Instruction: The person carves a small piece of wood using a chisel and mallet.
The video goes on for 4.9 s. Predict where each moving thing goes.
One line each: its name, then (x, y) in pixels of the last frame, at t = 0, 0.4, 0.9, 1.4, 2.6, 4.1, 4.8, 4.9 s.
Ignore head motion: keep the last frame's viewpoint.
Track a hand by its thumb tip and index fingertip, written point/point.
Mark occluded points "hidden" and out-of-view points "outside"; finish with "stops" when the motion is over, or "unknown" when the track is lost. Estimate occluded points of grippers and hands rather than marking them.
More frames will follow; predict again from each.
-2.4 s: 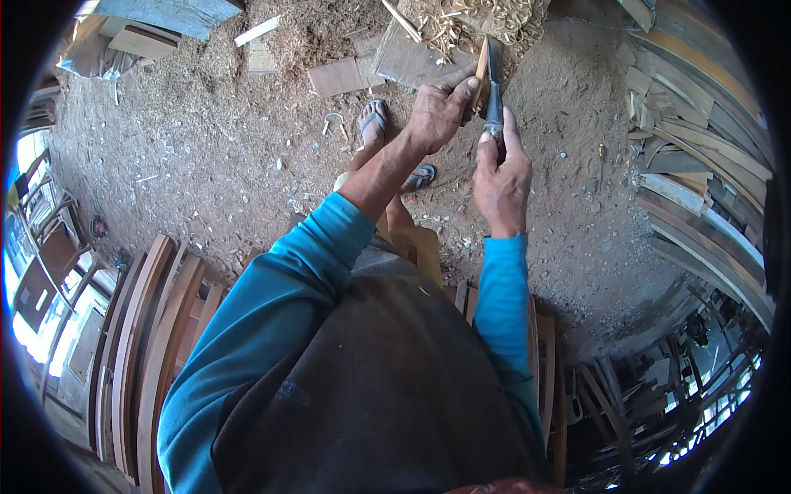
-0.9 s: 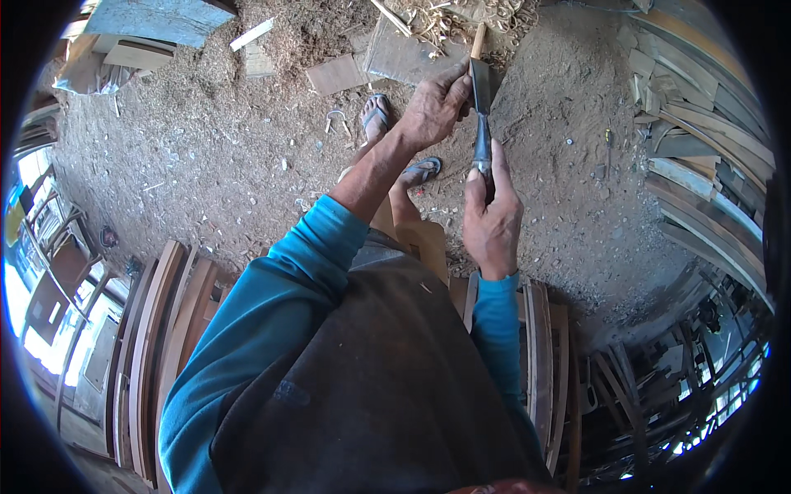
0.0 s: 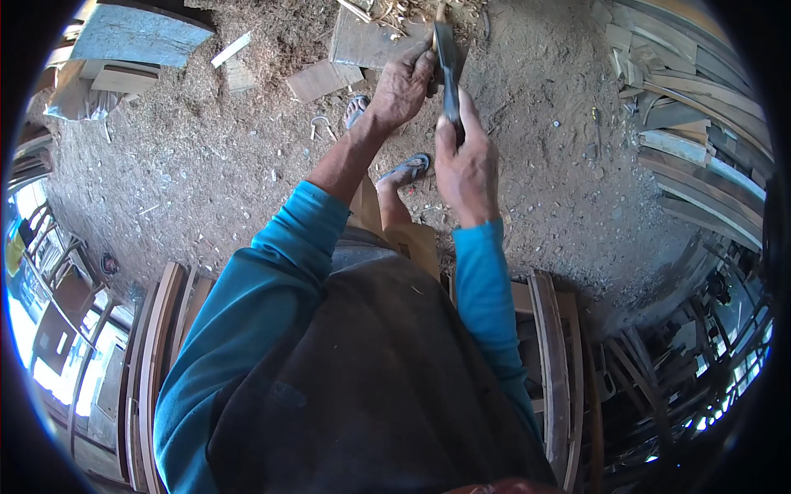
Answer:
small wooden stick: (438, 35) (438, 38) (438, 39) (432, 70) (533, 292) (434, 55) (443, 32) (444, 36)
wide chisel with dark handle: (451, 94) (449, 122) (461, 102) (496, 101) (605, 310) (544, 120) (464, 127) (459, 130)
left hand: (434, 52)/(442, 42) (432, 51)/(444, 43) (426, 48)/(444, 48) (436, 81)/(451, 95) (531, 284)/(535, 278) (432, 63)/(437, 72) (438, 53)/(442, 39) (436, 54)/(439, 40)
right hand: (446, 115)/(464, 85) (446, 156)/(463, 125) (450, 130)/(454, 120) (476, 114)/(475, 110) (549, 327)/(566, 312) (539, 153)/(543, 135) (464, 179)/(483, 142) (459, 179)/(476, 143)

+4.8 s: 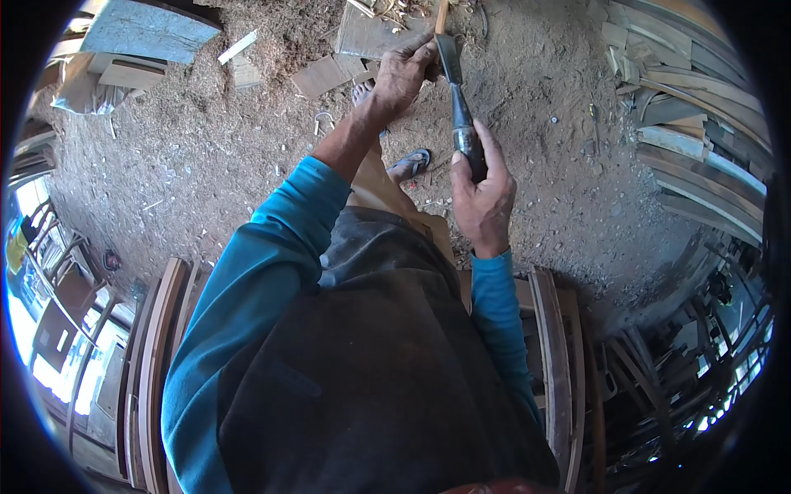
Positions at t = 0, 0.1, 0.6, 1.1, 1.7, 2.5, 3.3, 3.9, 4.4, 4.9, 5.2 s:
small wooden stick: (440, 27) (441, 31) (443, 26) (442, 28) (444, 41) (444, 36) (444, 43) (446, 34) stops
wide chisel with dark handle: (460, 109) (455, 113) (453, 101) (452, 100) (458, 64) (457, 107) (455, 62) (466, 107) (462, 83) (468, 101) (464, 99)
left hand: (435, 46)/(440, 33) (433, 46)/(436, 34) (437, 47)/(444, 38) (436, 45)/(441, 36) (439, 49)/(444, 40) (439, 45)/(446, 41) (441, 49)/(445, 42) (444, 50)/(449, 42) (447, 51)/(453, 44) (450, 57)/(450, 47) (446, 54)/(446, 44)
right hand: (461, 156)/(478, 123) (455, 157)/(471, 124) (453, 140)/(468, 109) (451, 131)/(464, 107) (453, 99)/(468, 75) (457, 144)/(471, 115) (452, 93)/(467, 65) (467, 140)/(482, 110) (460, 117)/(475, 89) (467, 138)/(481, 106) (460, 132)/(476, 99)

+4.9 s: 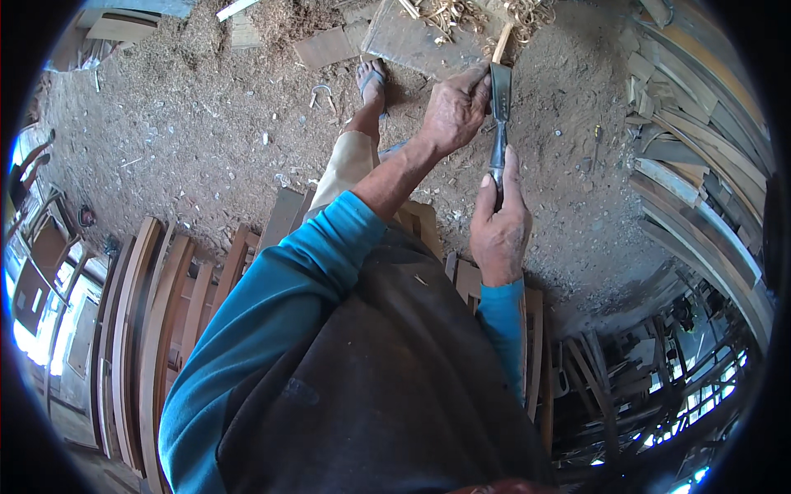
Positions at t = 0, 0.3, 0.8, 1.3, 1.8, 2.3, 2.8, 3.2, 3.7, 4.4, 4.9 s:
small wooden stick: (499, 52) (498, 49) (499, 56) (505, 36) (499, 50) (499, 37) (495, 55) (502, 38) (491, 65) (490, 46) (489, 41)
wide chisel with dark handle: (499, 141) (496, 138) (508, 93) (501, 122) (493, 143) (503, 120) (509, 96) (497, 122) (506, 91) (491, 145) (494, 118)
left hand: (489, 81)/(490, 66) (487, 77)/(487, 63) (494, 78)/(494, 60) (489, 79)/(491, 63) (487, 77)/(489, 61) (489, 73)/(493, 59) (490, 73)/(495, 62) (487, 72)/(492, 77) (489, 68)/(491, 66) (479, 62)/(485, 68) (480, 66)/(485, 70)
right hand: (489, 181)/(511, 148) (483, 173)/(508, 140) (498, 126)/(519, 99) (492, 152)/(515, 120) (488, 173)/(510, 140) (498, 148)/(516, 118) (498, 133)/(517, 103) (490, 158)/(509, 131) (501, 113)/(520, 87) (482, 180)/(503, 149) (488, 150)/(507, 120)

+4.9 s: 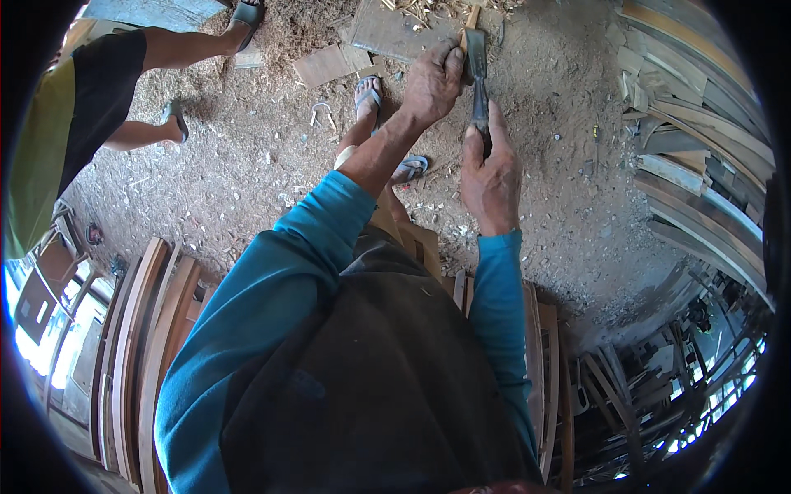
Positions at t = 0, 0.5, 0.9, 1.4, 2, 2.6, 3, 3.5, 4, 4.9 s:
wide chisel with dark handle: (480, 96) (484, 114) (482, 70) (480, 111) (479, 108) (494, 73) (497, 83) (495, 75) (494, 73) (495, 110)
right hand: (476, 128)/(494, 99) (482, 148)/(500, 117) (480, 99)/(498, 71) (471, 155)/(491, 126) (475, 141)/(494, 117) (488, 108)/(503, 90) (491, 126)/(504, 108) (492, 110)/(504, 95) (489, 103)/(504, 86) (494, 145)/(506, 114)

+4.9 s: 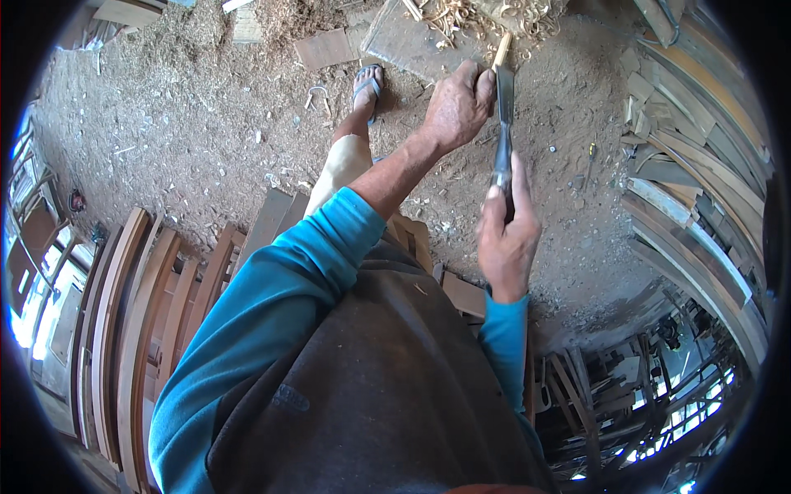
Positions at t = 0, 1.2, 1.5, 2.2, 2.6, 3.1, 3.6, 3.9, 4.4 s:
wide chisel with dark handle: (504, 146) (504, 156) (489, 160) (492, 163) (496, 152) (509, 103) (499, 147) (510, 114) (509, 151)
right hand: (497, 183)/(514, 151) (496, 198)/(513, 164) (481, 201)/(497, 170) (487, 198)/(502, 166) (491, 183)/(507, 155) (497, 140)/(513, 113) (497, 169)/(510, 142) (504, 145)/(520, 119) (495, 207)/(520, 169)

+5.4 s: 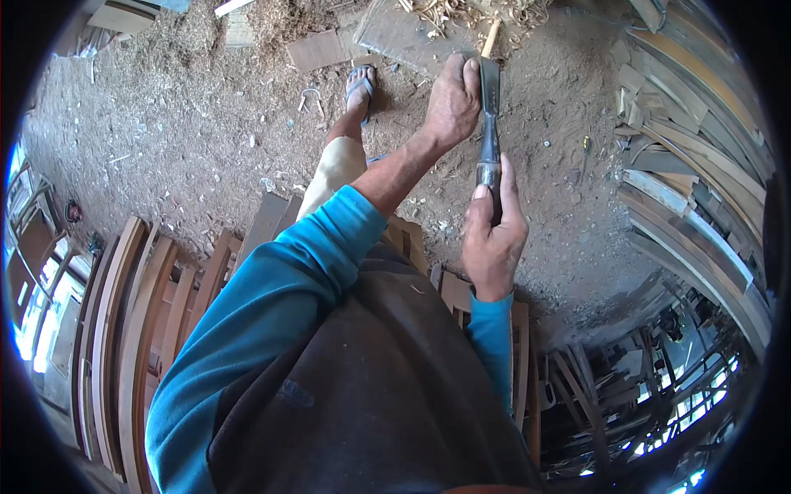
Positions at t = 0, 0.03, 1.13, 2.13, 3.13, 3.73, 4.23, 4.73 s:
wide chisel with dark handle: (489, 141) (490, 141) (499, 109) (507, 92) (497, 105) (503, 90) (485, 137) (483, 104)
right hand: (481, 194)/(500, 163) (482, 192)/(500, 161) (492, 148)/(510, 121) (501, 132)/(515, 108) (491, 146)/(508, 119) (498, 123)/(513, 101) (479, 182)/(497, 155) (475, 142)/(495, 113)

